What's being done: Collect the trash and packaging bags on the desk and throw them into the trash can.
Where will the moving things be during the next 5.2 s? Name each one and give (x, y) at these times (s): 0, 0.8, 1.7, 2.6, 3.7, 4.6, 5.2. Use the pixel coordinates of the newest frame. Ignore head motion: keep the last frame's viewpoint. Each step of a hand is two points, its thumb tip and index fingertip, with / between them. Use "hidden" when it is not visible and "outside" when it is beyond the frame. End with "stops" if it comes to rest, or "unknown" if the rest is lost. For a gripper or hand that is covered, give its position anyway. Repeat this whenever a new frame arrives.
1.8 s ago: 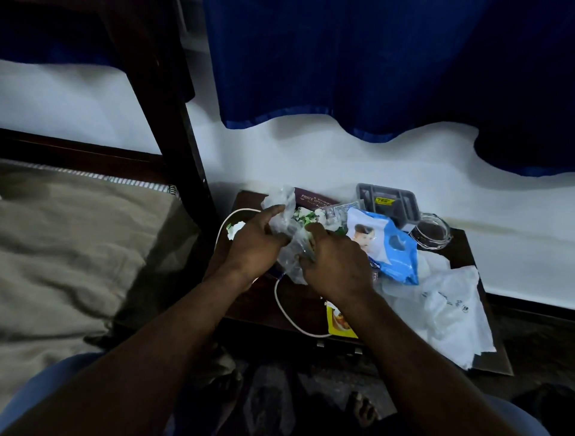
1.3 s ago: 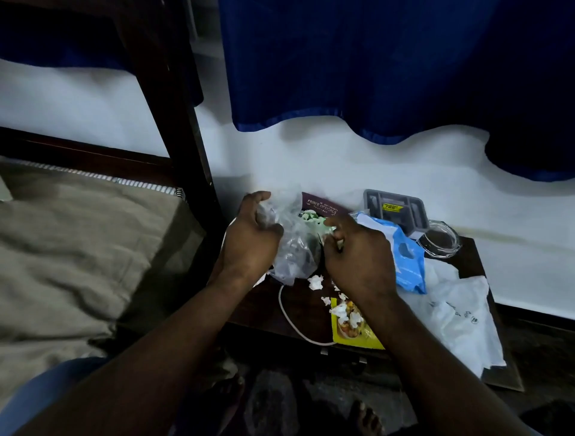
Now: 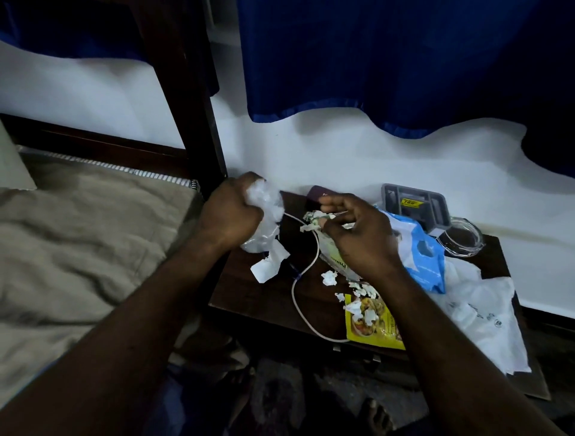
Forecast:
crumpled clear plastic bag: (263, 216) (262, 294) (269, 301) (233, 275) (243, 247) (256, 256) (264, 243)
white paper piece: (270, 262) (283, 250) (293, 243) (295, 243) (283, 198) (269, 209) hidden
crumpled green and white paper: (271, 229) (271, 229) (271, 229) (271, 229) hidden (280, 212) (282, 198)
left hand: (253, 214)/(266, 186) (287, 259)/(274, 238) (283, 259)/(284, 246) (294, 257)/(283, 254) (285, 218)/(283, 199) (277, 215)/(266, 208) (287, 201)/(269, 197)
right hand: (320, 221)/(319, 201) (336, 224)/(333, 214) (328, 224)/(326, 218) (323, 223)/(319, 220) (282, 194)/(291, 189) (327, 201)/(326, 199) (363, 211)/(365, 211)

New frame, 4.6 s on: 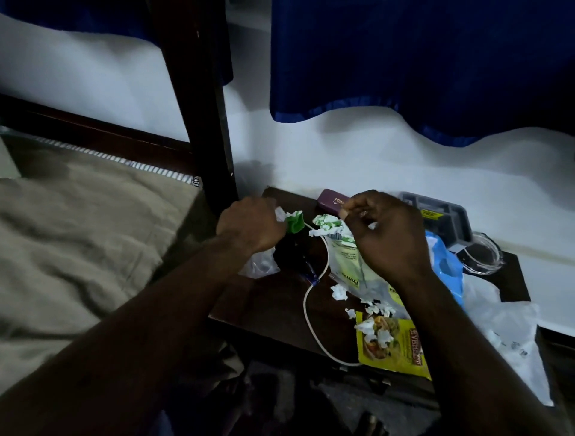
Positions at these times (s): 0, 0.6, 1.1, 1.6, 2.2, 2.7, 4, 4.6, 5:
crumpled clear plastic bag: (261, 263) (270, 250) (288, 260) (289, 291) (300, 286) (324, 282) (295, 271) (292, 265) (298, 267)
blue and white packaging bag: (446, 268) (446, 268) (412, 266) (400, 270) (445, 260) (443, 319) (438, 302) (463, 337) (444, 328)
clear packet with green labels: (355, 265) (355, 265) (355, 265) (355, 265) (355, 265) (355, 265) (359, 249) (364, 267) (358, 260)
white paper piece: (279, 214) hidden hidden hidden hidden (355, 259) hidden (317, 250) (323, 253)
crumpled green and white paper: (295, 221) (295, 205) hidden hidden hidden hidden hidden hidden hidden
torn green and white paper: hidden (375, 245) (375, 245) (375, 245) (375, 245) (375, 245) (370, 232) (374, 244) (361, 238)
left hand: (286, 220)/(273, 211) (298, 206)/(278, 200) (317, 199)/(302, 213) (322, 238)/(314, 222) (337, 242)/(331, 233) (357, 226)/(354, 231) (332, 241)/(322, 220) (332, 234)/(318, 228) (339, 236)/(322, 230)
right hand: (347, 211)/(346, 209) (386, 224)/(388, 225) (403, 249)/(416, 219) (416, 272)/(409, 234) (474, 234)/(493, 232) (454, 257)/(436, 254) (414, 240)/(422, 226) (393, 267)/(422, 293) (405, 256)/(427, 272)

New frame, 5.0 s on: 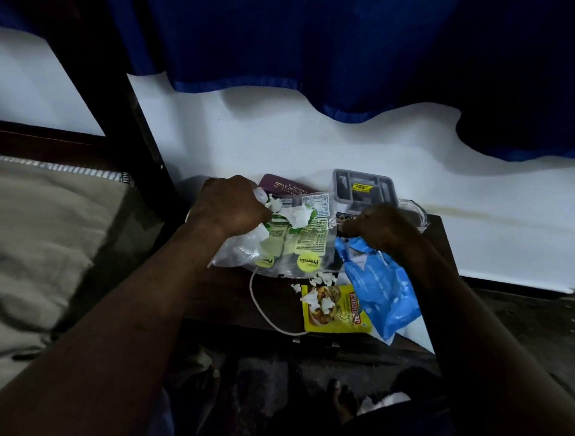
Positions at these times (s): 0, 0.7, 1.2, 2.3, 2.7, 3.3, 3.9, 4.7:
crumpled clear plastic bag: (236, 250) (232, 254) (225, 260) (277, 255) (374, 285) (496, 368) outside outside
blue and white packaging bag: (379, 288) (351, 276) (339, 276) (402, 274) (427, 279) (517, 315) outside outside
clear packet with green labels: (296, 236) (293, 233) (287, 231) (369, 225) (444, 220) (531, 262) outside outside
white paper piece: (259, 234) (253, 239) (244, 251) (297, 227) hidden hidden hidden hidden
torn green and white paper: (297, 216) (287, 212) (281, 212) (262, 217) (255, 219) stops
left hand: (273, 216)/(256, 211) (269, 224)/(253, 208) (261, 241)/(247, 224) (305, 197)/(291, 198) (438, 224)/(434, 212) (545, 305)/(527, 308) outside outside
right hand: (339, 228)/(359, 239) (319, 214)/(344, 233) (317, 230)/(326, 227) (426, 214)/(418, 217) (453, 203)/(432, 212) outside/(528, 242) outside outside

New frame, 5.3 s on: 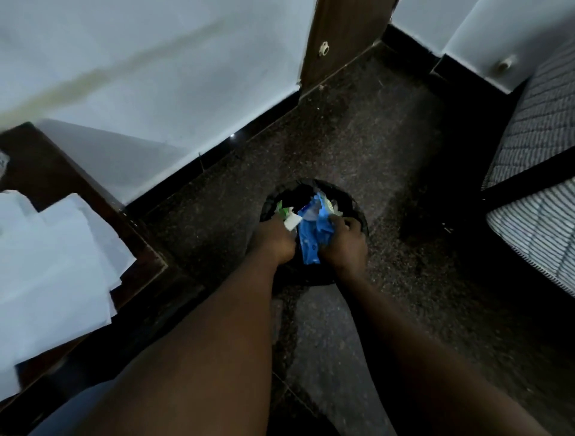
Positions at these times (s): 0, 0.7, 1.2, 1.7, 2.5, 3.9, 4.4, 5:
blue and white packaging bag: (314, 229) (307, 241) stops
clear packet with green labels: (332, 207) (316, 221) stops
crumpled white wrapper: (233, 319) (233, 319) (238, 295) (243, 272) (59, 221) (19, 249) (50, 287) outside
left hand: (294, 231)/(282, 216) (237, 257)/(244, 253) (234, 250)/(237, 248) (248, 259)/(244, 253) outside outside unknown
right hand: (322, 247)/(331, 217) (255, 262)/(261, 263) unknown

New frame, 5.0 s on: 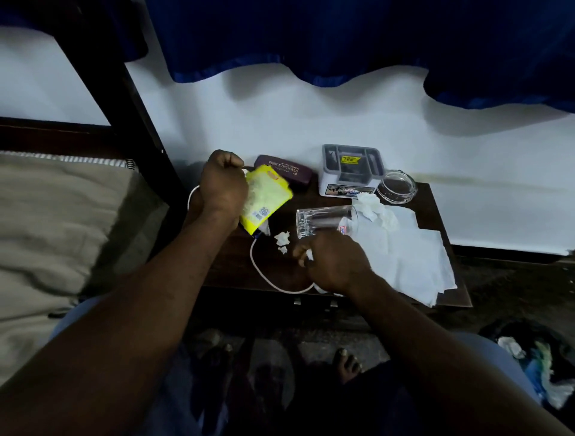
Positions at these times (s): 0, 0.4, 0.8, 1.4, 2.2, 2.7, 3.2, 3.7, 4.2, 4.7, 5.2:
yellow spice packet: (264, 198) (264, 195) (261, 214) (226, 186) (237, 205) (232, 192) (227, 197) (228, 184) (237, 193) (252, 189) (268, 185)
crumpled white wrapper: (314, 270) (286, 241) (280, 218) (312, 190) (323, 183) (318, 179) (317, 179) (293, 197) (276, 212) (325, 172) (393, 184)
torn green and white paper: (255, 197) (255, 197) (255, 197) (255, 197) (255, 197) (255, 197) (255, 197) (255, 197) (253, 190) (312, 149) (383, 169)
left hand: (233, 179)/(243, 166) (241, 168)/(251, 166) (266, 176)/(268, 167) (207, 168)/(216, 165) (249, 177)/(235, 168) (236, 156)/(242, 162) (241, 163)/(236, 166) (231, 149)/(232, 160) (243, 155)/(240, 163) (272, 183)/(259, 175) (285, 157)/(275, 154)
right hand: (302, 261)/(294, 256) (255, 207)/(270, 188) (266, 191)/(277, 187) (302, 155)/(310, 156) (304, 174)/(310, 170) (300, 172)/(305, 170) (299, 173)/(304, 170) (268, 176)/(273, 176) (258, 190)/(258, 182) (311, 149)/(315, 153) (390, 152)/(375, 153)

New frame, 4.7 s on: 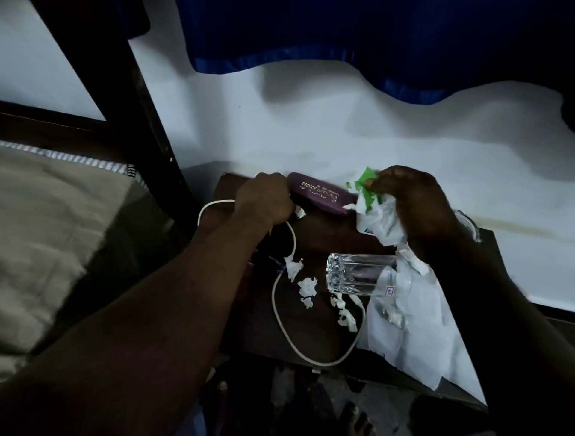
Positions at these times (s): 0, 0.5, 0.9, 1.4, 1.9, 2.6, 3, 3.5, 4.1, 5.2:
yellow spice packet: (276, 211) (303, 210) (286, 263) (281, 279) (268, 319) (283, 306) (276, 313) (280, 311) (284, 327) hidden
crumpled white wrapper: (381, 218) (476, 247) (478, 287) (467, 306) (446, 364) (393, 377) (376, 365) (398, 350) (431, 328) (501, 329)
torn green and white paper: (367, 184) (463, 224) (454, 262) (440, 277) (419, 331) hidden hidden hidden (412, 299) (472, 309)
small white paper scrap: (307, 287) (307, 287) (307, 287) (307, 287) (308, 288) (300, 242) (302, 254) (308, 257) (324, 292) hidden
torn white paper strips: (344, 313) (344, 313) (344, 313) (344, 313) (344, 313) (344, 313) (338, 303) (333, 299) hidden hidden
clear drinking glass: (361, 274) (361, 274) (361, 274) (361, 274) (361, 274) (361, 274) (366, 265) (366, 256) stops
left hand: (300, 211)/(285, 197) (324, 184)/(311, 180) (318, 259)/(316, 251) (318, 262)/(308, 254) (316, 309)/(317, 279) (304, 264)/(311, 257) (306, 274)/(309, 273) (313, 276)/(314, 272) (332, 315)/(328, 283) (399, 317)/(399, 304)
right hand: (366, 184)/(370, 190) (478, 202)/(453, 201) (439, 234)/(436, 240) (432, 239)/(436, 247) (409, 288)/(416, 303) (353, 328)/(355, 317) (346, 320)/(349, 304) (338, 311)/(337, 292) (388, 265)/(402, 275) (451, 272)/(463, 280)

